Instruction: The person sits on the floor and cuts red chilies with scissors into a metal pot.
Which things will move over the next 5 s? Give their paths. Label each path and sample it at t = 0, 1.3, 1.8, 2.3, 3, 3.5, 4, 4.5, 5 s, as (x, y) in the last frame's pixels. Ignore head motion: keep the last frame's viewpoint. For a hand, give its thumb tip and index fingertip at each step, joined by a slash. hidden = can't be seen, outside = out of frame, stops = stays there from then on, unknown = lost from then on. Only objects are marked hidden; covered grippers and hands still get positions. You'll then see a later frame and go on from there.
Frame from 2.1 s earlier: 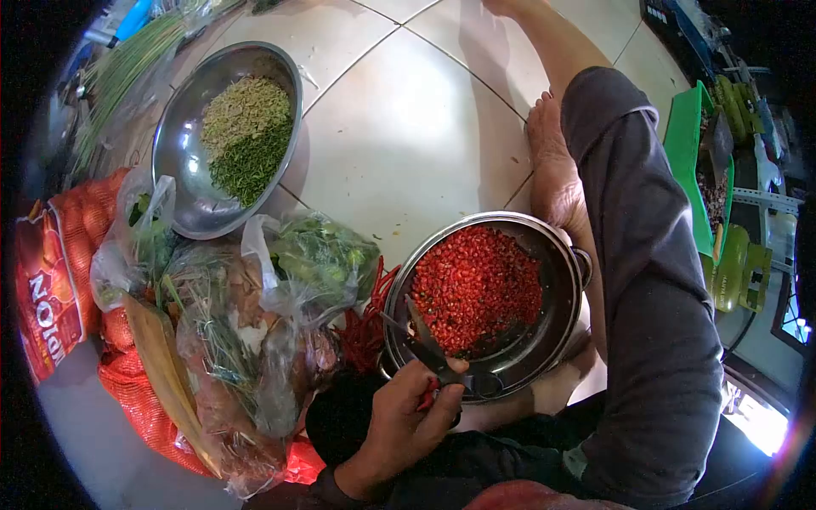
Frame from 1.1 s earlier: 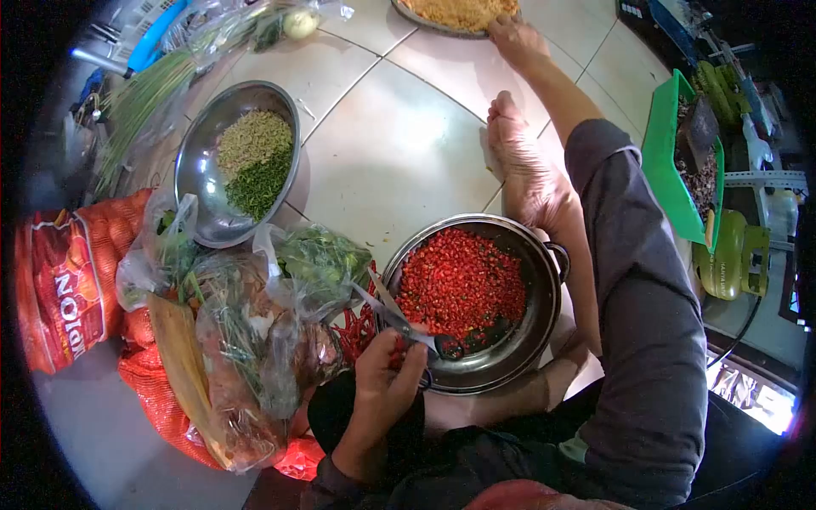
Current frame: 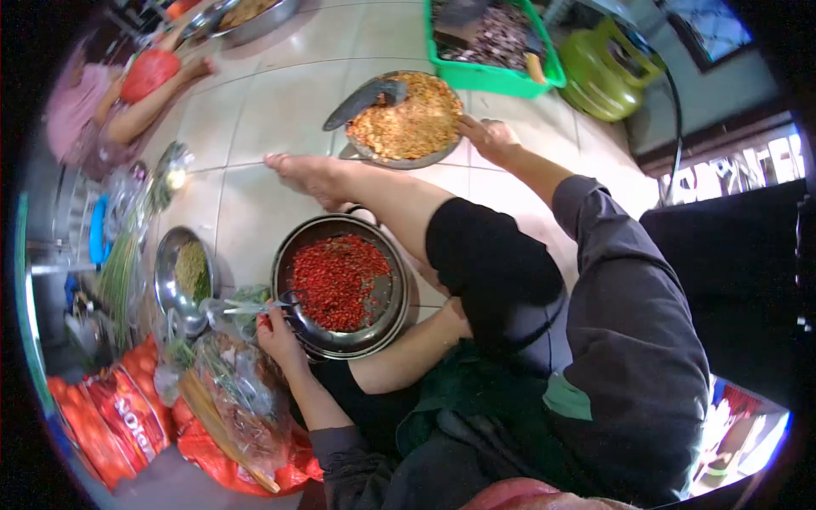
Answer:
black-handled scissors: (272, 307) (270, 323) (269, 324) (275, 321) stops
stone mortar with orange paste and pestle: (404, 120) (561, 190) (556, 186) (550, 181) (582, 175) (602, 187) (618, 197) (607, 184) (613, 190)
handful of red chilies: (265, 321) (271, 332) stops
left hand: (271, 305)/(273, 300) (277, 317)/(283, 317) (279, 317)/(284, 319) (273, 318)/(282, 323) (271, 319)/(279, 320) (272, 321)/(279, 322) (277, 318)/(288, 326) (277, 317)/(286, 325) (277, 317)/(283, 319)
right hand: (474, 138)/(459, 125) (551, 241)/(557, 223) (492, 224)/(482, 209) (496, 179)/(483, 173) (536, 189)/(535, 175) (557, 213)/(552, 204) (575, 205)/(578, 186) (552, 178)/(555, 171) (568, 189)/(569, 178)

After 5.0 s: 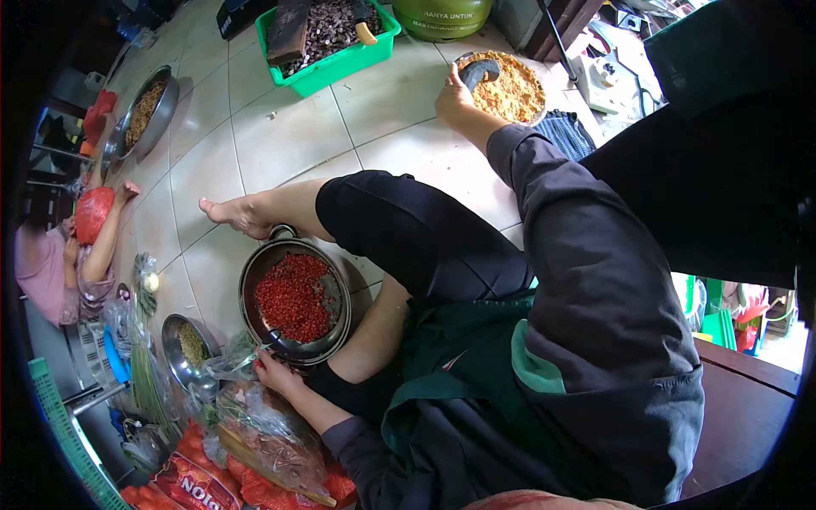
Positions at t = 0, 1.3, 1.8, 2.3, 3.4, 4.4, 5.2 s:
black-handled scissors: (260, 351) (257, 351) (253, 354) (252, 355) (243, 378) (257, 359) (260, 357)
stone mortar with orange paste and pestle: (500, 91) (540, 95) stops
left hand: (257, 349)/(265, 350) (256, 346)/(265, 348) (251, 353)/(263, 351) (248, 353)/(252, 351) (253, 381)/(252, 371) (261, 361)/(258, 353) (260, 356)/(261, 348)
right hand: (454, 115)/(452, 105) (486, 108)/(479, 94) (433, 156)/(443, 143) (396, 199)/(409, 167) (601, 202)/(607, 186) (594, 89)/(594, 62) (576, 116)/(575, 117)

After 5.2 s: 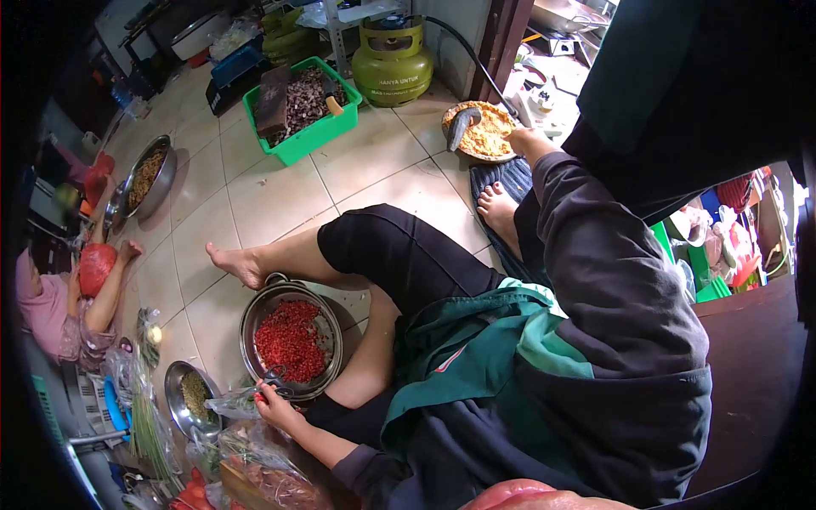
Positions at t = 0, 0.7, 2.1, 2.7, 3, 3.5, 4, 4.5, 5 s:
black-handled scissors: (261, 388) (259, 388) (267, 378) (264, 380) (265, 377) (264, 376) (264, 377) (257, 384) (266, 371)
handful of red chilies: (259, 398) (258, 398) (265, 390) (263, 390) (261, 390) (260, 389) (262, 391) (260, 394) (268, 382)
left hand: (261, 385)/(262, 381) (260, 387)/(260, 382) (268, 378)/(266, 374) (264, 378)/(264, 373) (264, 378)/(266, 374) (260, 376)/(264, 371) (264, 375)/(270, 372) (257, 382)/(263, 377) (270, 371)/(274, 365)
right hand: (516, 142)/(516, 143) (346, 252)/(342, 225) (367, 369)/(347, 412) (500, 142)/(507, 141) (440, 166)/(451, 145) (360, 223)/(364, 206) (353, 239)/(357, 212) (327, 326)/(319, 318) (296, 376)/(293, 366)

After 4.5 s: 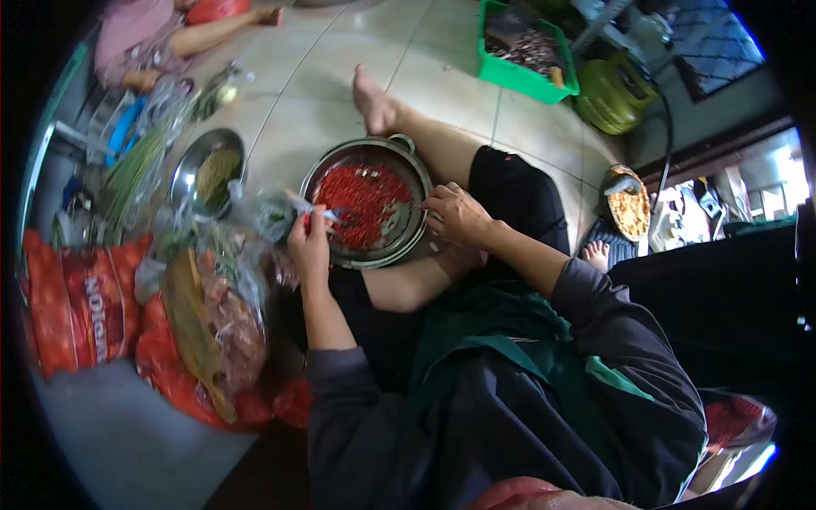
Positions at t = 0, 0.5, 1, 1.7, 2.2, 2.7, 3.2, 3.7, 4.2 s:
black-handled scissors: (314, 209) (333, 206) (359, 215) (359, 193) (359, 199) (396, 208) (381, 217) stops
handful of red chilies: (306, 221) (322, 217) (325, 217) (327, 210) (340, 224) (327, 214) (331, 214) stops
left hand: (319, 207)/(324, 209) (338, 210)/(344, 208) (324, 211)/(337, 207) (323, 203)/(328, 200) (353, 214)/(351, 209) (330, 213)/(329, 208) (334, 212)/(334, 206) (336, 216)/(336, 210) (337, 216)/(338, 211)
right hand: (428, 221)/(425, 208) (361, 236)/(364, 225) (364, 225)/(369, 229) (346, 221)/(358, 208) (377, 214)/(380, 194) (395, 228)/(415, 218) (382, 237)/(404, 229) (383, 235)/(408, 232) (380, 238)/(403, 238)

